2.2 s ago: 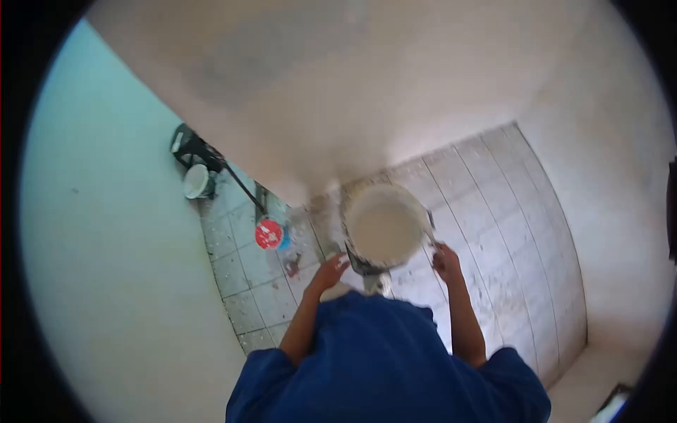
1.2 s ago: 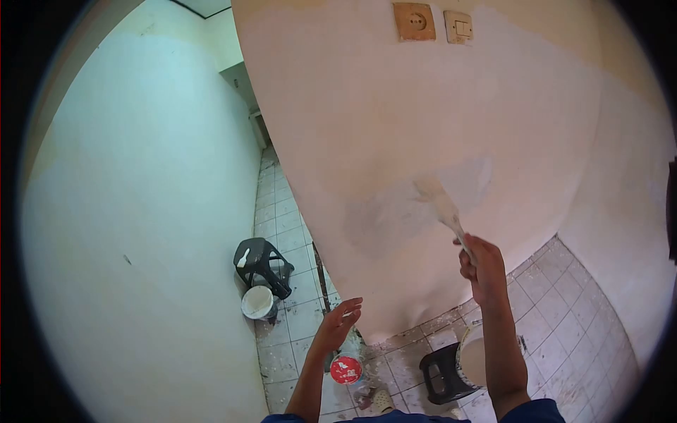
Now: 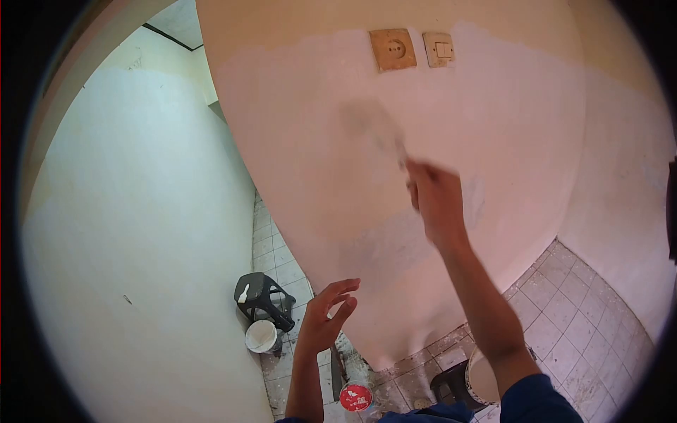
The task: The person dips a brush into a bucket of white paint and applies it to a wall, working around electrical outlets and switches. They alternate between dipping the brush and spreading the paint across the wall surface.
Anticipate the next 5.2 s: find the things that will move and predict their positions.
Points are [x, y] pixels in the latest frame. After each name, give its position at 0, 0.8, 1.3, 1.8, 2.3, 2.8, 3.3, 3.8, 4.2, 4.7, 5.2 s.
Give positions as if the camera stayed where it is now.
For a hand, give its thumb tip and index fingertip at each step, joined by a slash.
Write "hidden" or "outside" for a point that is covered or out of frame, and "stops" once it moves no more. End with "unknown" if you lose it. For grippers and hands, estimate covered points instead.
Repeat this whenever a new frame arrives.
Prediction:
white paint-covered brush: [395, 144] [379, 118] [414, 224] [418, 258] [398, 281] [399, 283] [407, 275] [421, 259] [421, 294] [443, 274] [432, 241]
left hand: [355, 299]/[356, 282] [361, 306]/[359, 290] [363, 310]/[363, 296] [358, 320]/[358, 307] [354, 324]/[355, 311] [351, 331]/[352, 317] [361, 331]/[361, 319] [357, 334]/[357, 326] [415, 303]/[416, 285] [436, 281]/[441, 273] [436, 249]/[439, 235]
right hand: [408, 161]/[401, 172] [390, 134]/[383, 147] [423, 237]/[419, 251] [425, 271]/[419, 279] [405, 293]/[402, 299] [406, 298]/[405, 301] [413, 288]/[410, 291] [434, 271]/[427, 264] [421, 279]/[412, 283] [441, 272]/[436, 274] [435, 245]/[429, 237]

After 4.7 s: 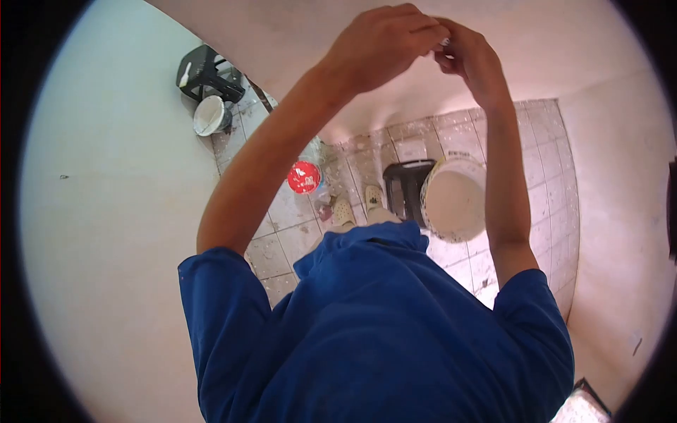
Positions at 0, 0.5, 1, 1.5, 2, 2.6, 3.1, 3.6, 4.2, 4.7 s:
white paint-covered brush: [444, 42] outside hidden hidden hidden hidden hidden hidden hidden hidden
left hand: [427, 47]/[440, 38] outside unknown
right hand: [440, 39]/[428, 39] outside unknown

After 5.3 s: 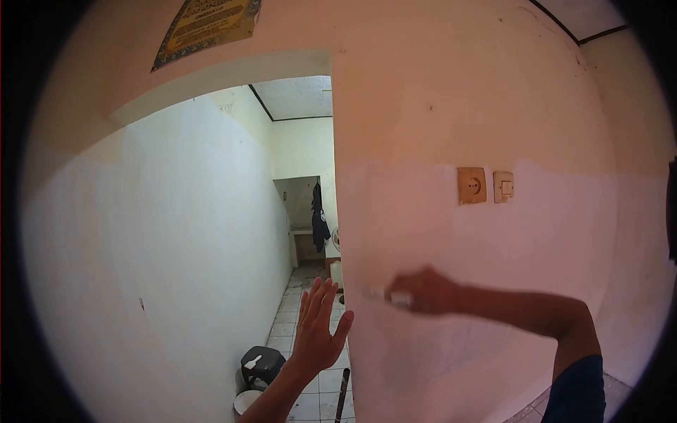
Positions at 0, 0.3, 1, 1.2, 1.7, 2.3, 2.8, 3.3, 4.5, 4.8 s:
white paint-covered brush: [385, 295] [377, 173] [362, 170] [368, 300] [420, 192] [457, 181] [474, 277] [462, 346] [456, 291] [432, 326]
left hand: [352, 315]/[334, 286] [349, 315]/[334, 286] [339, 319]/[324, 290] [334, 325]/[317, 295] [347, 329]/[336, 301] [402, 329]/[389, 300] unknown
right hand: [394, 303]/[390, 293] [384, 190]/[379, 172] [371, 186]/[368, 174] [378, 315]/[371, 310] [426, 207]/[422, 196] [460, 199]/[460, 191] [479, 288]/[479, 283] [465, 362]/[461, 354] [461, 301]/[462, 297] [435, 343]/[433, 339]

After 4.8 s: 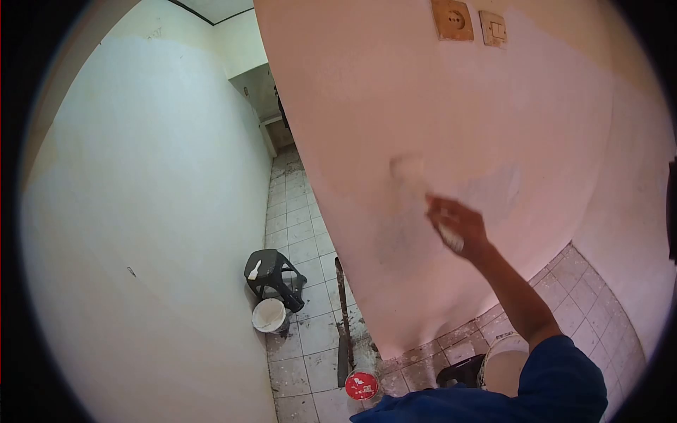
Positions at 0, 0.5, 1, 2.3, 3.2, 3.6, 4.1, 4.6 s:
white paint-covered brush: [425, 197] [390, 177] [354, 180] [415, 228] [405, 319] [497, 353] [540, 380] [514, 372]
left hand: [345, 403]/[346, 404] [325, 418]/[323, 420] [328, 338]/[329, 334] [328, 344]/[334, 339] [332, 343]/[338, 338] [385, 352]/[389, 349] [483, 380]/[480, 372] [492, 386]/[484, 375]
right hand: [432, 220]/[429, 215] [404, 208]/[392, 196] [369, 218]/[357, 201] [426, 231]/[429, 236] [414, 316]/[417, 318] [503, 349]/[502, 349] [540, 379]/[542, 378] [512, 374]/[513, 371]

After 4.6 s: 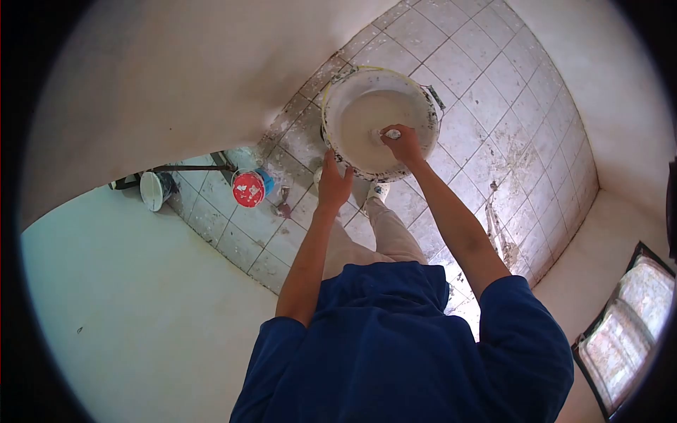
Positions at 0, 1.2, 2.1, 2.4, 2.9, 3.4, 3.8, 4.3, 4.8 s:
white paint-covered brush: [385, 134] [431, 127] [464, 129] [469, 101] hidden hidden hidden hidden hidden
left hand: [350, 167]/[331, 150] [368, 136]/[350, 119] [403, 113]/[376, 95] [322, 132]/[316, 122] [58, 175]/[59, 155] unknown
right hand: [383, 138]/[383, 133] [433, 129]/[433, 125] [462, 132]/[465, 128] [487, 115]/[477, 105] unknown

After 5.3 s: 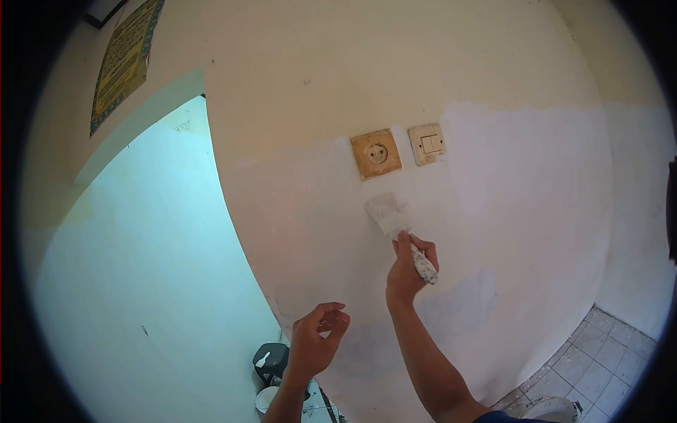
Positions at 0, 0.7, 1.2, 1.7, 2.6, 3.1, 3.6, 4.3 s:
white paint-covered brush: [401, 233] [419, 227] [421, 232] [401, 225] [407, 218] [432, 261] [439, 244] [428, 320]
left hand: [345, 320]/[341, 308] [360, 316]/[357, 304] [358, 316]/[354, 309] [347, 320]/[344, 313] [352, 317]/[347, 310] [363, 316]/[358, 308] [382, 324]/[378, 317] [360, 345]/[356, 338]
right hand: [403, 235]/[406, 242] [423, 230]/[424, 236] [426, 230]/[426, 236] [405, 225]/[407, 233] [414, 215]/[417, 224] [437, 262]/[439, 270] [443, 246]/[445, 253] [431, 321]/[431, 328]

